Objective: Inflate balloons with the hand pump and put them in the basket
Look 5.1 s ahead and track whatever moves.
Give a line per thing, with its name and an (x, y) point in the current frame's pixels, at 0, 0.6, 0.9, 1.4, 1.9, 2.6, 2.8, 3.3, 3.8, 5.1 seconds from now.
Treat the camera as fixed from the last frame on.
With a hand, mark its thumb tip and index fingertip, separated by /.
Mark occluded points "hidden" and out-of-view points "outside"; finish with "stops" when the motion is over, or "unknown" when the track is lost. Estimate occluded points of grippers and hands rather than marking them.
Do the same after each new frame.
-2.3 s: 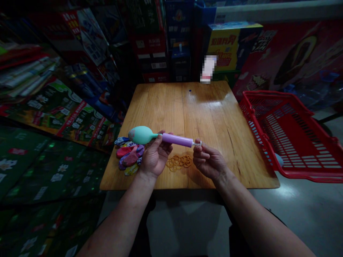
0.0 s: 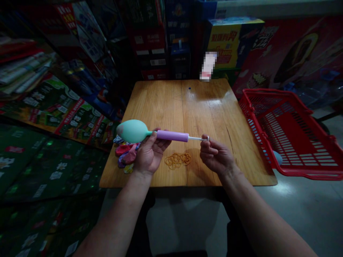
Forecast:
mint green balloon: (133, 131) (132, 129) (147, 124) (151, 122) (146, 123) (145, 121) (137, 120) (142, 120) (143, 122) (140, 123)
purple hand pump: (173, 136) (173, 133) (184, 132) (186, 129) (183, 131) (183, 130) (174, 126) (179, 130) (182, 131) (178, 131)
left hand: (155, 133)/(158, 129) (156, 130)/(159, 127) (169, 128)/(172, 126) (172, 125)/(174, 124) (166, 126)/(168, 124) (168, 127)/(171, 125) (158, 124)/(160, 121) (161, 125)/(164, 122) (166, 127)/(168, 125) (161, 127)/(164, 125)
right hand: (207, 140)/(206, 137) (211, 137)/(210, 134) (202, 135)/(201, 133) (204, 131)/(204, 129) (204, 132)/(202, 131) (202, 134)/(199, 132) (211, 130)/(208, 128) (207, 132)/(204, 131) (204, 133)/(203, 131) (203, 134)/(203, 132)

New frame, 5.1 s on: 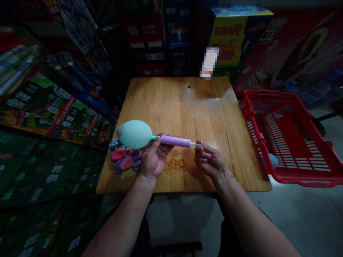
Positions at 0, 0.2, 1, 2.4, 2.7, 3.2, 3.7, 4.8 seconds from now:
mint green balloon: (135, 134) (128, 135) (136, 135) (130, 135) (133, 136) (129, 135) (121, 137) (116, 136)
purple hand pump: (175, 141) (170, 138) (175, 143) (170, 144) (174, 147) (172, 145) (166, 142) (162, 140)
left hand: (158, 137)/(161, 134) (154, 137)/(157, 133) (161, 140)/(164, 136) (154, 138)/(157, 135) (159, 141)/(162, 137) (155, 139)/(158, 135) (150, 137)/(153, 133) (148, 137)/(151, 133)
right hand: (202, 144)/(202, 142) (204, 143)/(203, 140) (196, 148)/(194, 145) (200, 145)/(199, 143) (197, 147)/(195, 145) (200, 146)/(198, 144) (204, 145)/(204, 142) (205, 144)/(205, 142)

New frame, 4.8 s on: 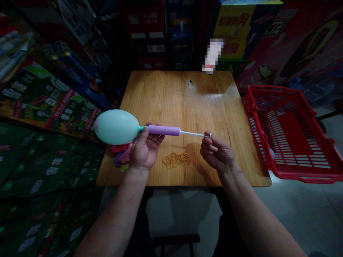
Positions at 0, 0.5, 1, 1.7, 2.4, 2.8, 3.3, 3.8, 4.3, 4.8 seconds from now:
mint green balloon: (116, 127) (126, 122) (131, 126) (131, 125) (125, 131) (84, 128) (89, 132) (103, 159) outside hidden
purple hand pump: (164, 130) (170, 133) (176, 138) (175, 142) (172, 166) (169, 150) (175, 195) stops
left hand: (149, 130)/(152, 125) (152, 130)/(156, 127) (159, 133)/(162, 129) (160, 135)/(163, 131) (156, 142)/(159, 139) (122, 131)/(126, 130) (124, 136)/(127, 134) (140, 167)/(142, 166) outside unknown
right hand: (207, 137)/(207, 135) (209, 138)/(207, 135) (200, 140)/(197, 138) (197, 138)/(190, 139) (187, 150)/(186, 152) (182, 145)/(183, 146) (156, 154)/(159, 145) (155, 181)/(156, 180) outside unknown

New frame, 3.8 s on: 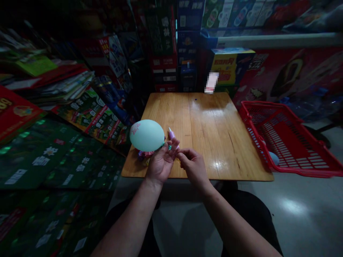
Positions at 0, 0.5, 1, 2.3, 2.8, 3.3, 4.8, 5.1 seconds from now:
mint green balloon: (147, 136) (137, 234) outside outside outside outside outside outside
left hand: (168, 144)/(170, 144) (179, 245)/(181, 232) outside outside outside (159, 250)/(162, 249) outside outside
right hand: (178, 153)/(178, 155) outside outside outside (171, 237)/(176, 247) (195, 161)/(193, 159) outside outside

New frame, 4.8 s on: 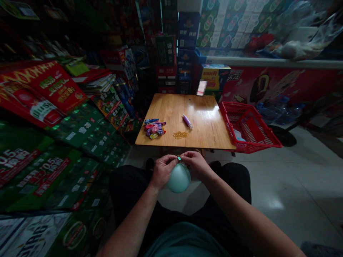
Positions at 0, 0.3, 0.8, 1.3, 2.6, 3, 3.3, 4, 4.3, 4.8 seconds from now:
mint green balloon: (178, 178) (177, 180) (176, 175) (175, 180) (170, 182) (169, 183) (168, 184) (170, 178) (171, 175) (173, 174)
yellow rubber band: (181, 158) (179, 161) (176, 161) (177, 164) (174, 166) (173, 165) (173, 165) (171, 163) (174, 161) (173, 161)
left hand: (178, 159)/(179, 159) (179, 161)/(177, 160) (175, 159)/(172, 155) (177, 166)/(178, 164) (173, 167)/(174, 167) (175, 168)/(177, 167) (173, 166)/(174, 162) (171, 161)/(170, 159) (173, 160)/(171, 154) (172, 159)/(172, 158)
right hand: (180, 158)/(181, 160) (180, 159)/(181, 160) (177, 162)/(179, 161) (177, 163)/(178, 164) (174, 164)/(177, 164) (173, 163)/(177, 164) (172, 163)/(172, 165) stops

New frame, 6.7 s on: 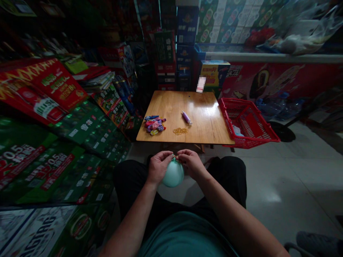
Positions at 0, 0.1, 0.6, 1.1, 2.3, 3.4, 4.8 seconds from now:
mint green balloon: (173, 173) (174, 174) (174, 175) (174, 176) (181, 176) (236, 117) (244, 120)
left hand: (174, 156)/(173, 153) (176, 157)/(175, 154) (177, 160)/(179, 159) (177, 162)/(179, 160) (185, 159)/(182, 159) (233, 120)/(228, 115) (240, 117)/(238, 113)
right hand: (178, 157)/(179, 154) (179, 158)/(179, 154) (180, 160)/(182, 157) (178, 160)/(180, 157) (187, 162)/(183, 160) (243, 115)/(241, 115) unknown

